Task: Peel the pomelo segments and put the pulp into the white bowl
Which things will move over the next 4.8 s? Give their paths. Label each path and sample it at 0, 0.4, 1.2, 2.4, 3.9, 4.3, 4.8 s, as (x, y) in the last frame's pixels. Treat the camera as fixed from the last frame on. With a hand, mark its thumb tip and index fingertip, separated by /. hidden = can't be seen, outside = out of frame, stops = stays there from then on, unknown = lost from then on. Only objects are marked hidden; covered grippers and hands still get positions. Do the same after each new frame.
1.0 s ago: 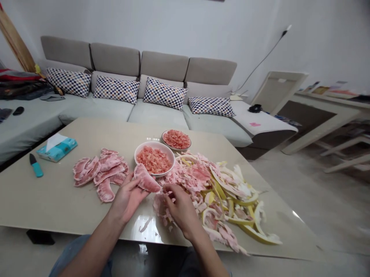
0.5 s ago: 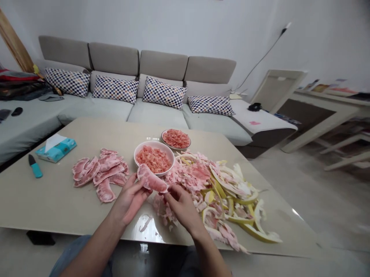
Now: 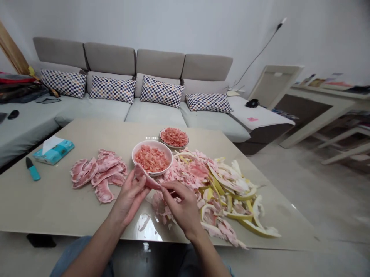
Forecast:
pink pomelo segment: (147, 179) (142, 182) (149, 184) (154, 185) (159, 190) (159, 192) (157, 189)
left hand: (146, 178)/(142, 167) (148, 184)/(141, 166) (153, 184)/(153, 173) (157, 186)/(154, 181) (162, 195)/(166, 184) (154, 194)/(167, 185) (157, 192)/(165, 179)
right hand: (163, 189)/(159, 188) (161, 194)/(156, 192) (171, 185)/(170, 190) (166, 188)/(160, 188) (171, 192)/(165, 189) (171, 195)/(164, 190) (180, 187)/(174, 186)

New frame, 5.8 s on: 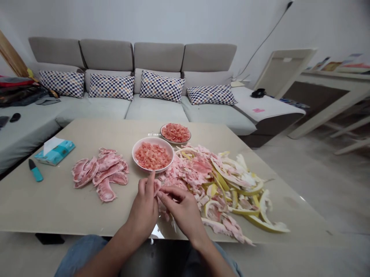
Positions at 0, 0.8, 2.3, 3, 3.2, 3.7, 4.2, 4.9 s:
pink pomelo segment: (157, 189) (159, 191) (159, 192) (156, 207) (152, 205) (153, 207) (159, 199) (155, 194)
left hand: (154, 194)/(155, 171) (158, 193)/(154, 171) (160, 193)/(160, 173) (160, 188)/(165, 185) (158, 186)/(163, 186) (161, 196)/(166, 193) (161, 187)/(168, 188) (166, 200)/(166, 188)
right hand: (159, 192)/(156, 190) (159, 193)/(159, 200) (165, 191)/(164, 194) (164, 198)/(170, 202) (171, 194)/(175, 199) (177, 187)/(176, 189) (188, 177)/(186, 184) (172, 187)/(168, 180)

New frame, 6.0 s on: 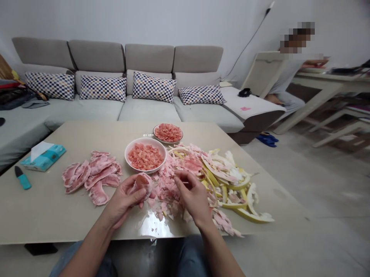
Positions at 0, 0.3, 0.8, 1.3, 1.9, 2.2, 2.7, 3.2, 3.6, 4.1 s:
pink pomelo segment: (142, 185) (144, 187) (149, 186) (144, 186) (142, 185) (144, 187) (145, 192) (146, 198) stops
left hand: (148, 190)/(148, 181) (152, 193)/(155, 182) (151, 189)/(147, 180) (147, 182)/(146, 178) (144, 183)/(141, 170) (148, 187)/(147, 174) (149, 190)/(150, 175) (150, 195)/(152, 177) (149, 194)/(151, 177) (149, 192)/(151, 177)
right hand: (176, 177)/(173, 175) (167, 186)/(165, 193) (159, 190)/(159, 184) (152, 195)/(153, 192) (156, 194)/(150, 193) (157, 196)/(151, 197) (155, 199)/(153, 203) (152, 207)/(152, 212) (151, 206)/(151, 210) (150, 205)/(151, 209)

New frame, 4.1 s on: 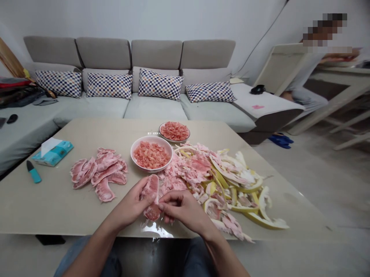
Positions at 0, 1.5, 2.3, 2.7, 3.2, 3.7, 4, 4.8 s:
pink pomelo segment: (151, 196) (145, 182) (148, 185) (146, 183) (148, 184) (147, 184) (147, 184) (153, 196)
left hand: (156, 192)/(157, 176) (149, 179)/(146, 169) (151, 185)/(148, 172) (149, 181)/(143, 169) (150, 183)/(145, 169) unknown
right hand: (157, 205)/(157, 209) (159, 195)/(156, 196) (159, 194)/(160, 200) (159, 193)/(157, 196) (162, 197)/(161, 199) (166, 196)/(168, 198) (164, 195)/(158, 192) (163, 208)/(158, 210)

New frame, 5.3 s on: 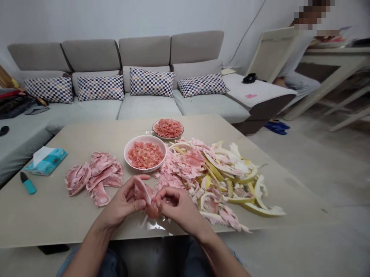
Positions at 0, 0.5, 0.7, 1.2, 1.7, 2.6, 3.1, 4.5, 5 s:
pink pomelo segment: (146, 196) (145, 191) (144, 188) (140, 190) (139, 187) (142, 197) (156, 192) (135, 182) (147, 189)
left hand: (145, 201)/(148, 177) (151, 196)/(149, 175) (151, 198)/(148, 174) (151, 199)/(144, 169) (143, 189)/(139, 168) (144, 190)/(143, 184) (143, 184)/(144, 172) (126, 173)/(133, 165) (137, 180)/(149, 170)
right hand: (153, 203)/(155, 206) (151, 198)/(151, 201) (152, 198)/(149, 197) (160, 188)/(161, 194) (166, 180)/(165, 185) (162, 186)/(163, 190) (173, 177)/(172, 181) (172, 176)/(170, 179) (164, 184)/(161, 184)

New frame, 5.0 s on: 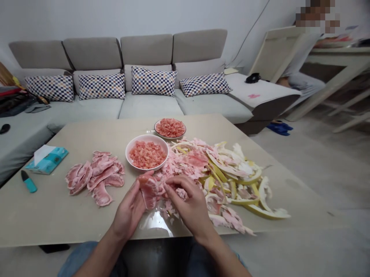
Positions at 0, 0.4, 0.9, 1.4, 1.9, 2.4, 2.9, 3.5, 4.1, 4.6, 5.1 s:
pink pomelo segment: (150, 190) (155, 188) (156, 188) (154, 195) (154, 195) (158, 195) (159, 200) (157, 198) (154, 197) (152, 192) (139, 185)
left hand: (140, 180)/(152, 170) (151, 188)/(158, 178) (153, 191)/(160, 178) (156, 194)/(153, 174) (154, 198)/(153, 171) (162, 199)/(161, 180) (159, 203)/(159, 179) (159, 205)/(158, 181) (155, 201)/(153, 179) (151, 188)/(149, 177) (142, 184)/(141, 176)
right hand: (167, 185)/(165, 185) (163, 190)/(163, 191) (166, 190)/(164, 195) (166, 195)/(163, 196) (166, 193)/(164, 197) (169, 195)/(168, 201) (164, 192)/(165, 183) (167, 204)/(163, 203) (172, 192)/(169, 193) (174, 191)/(170, 192) (158, 203)/(151, 200)

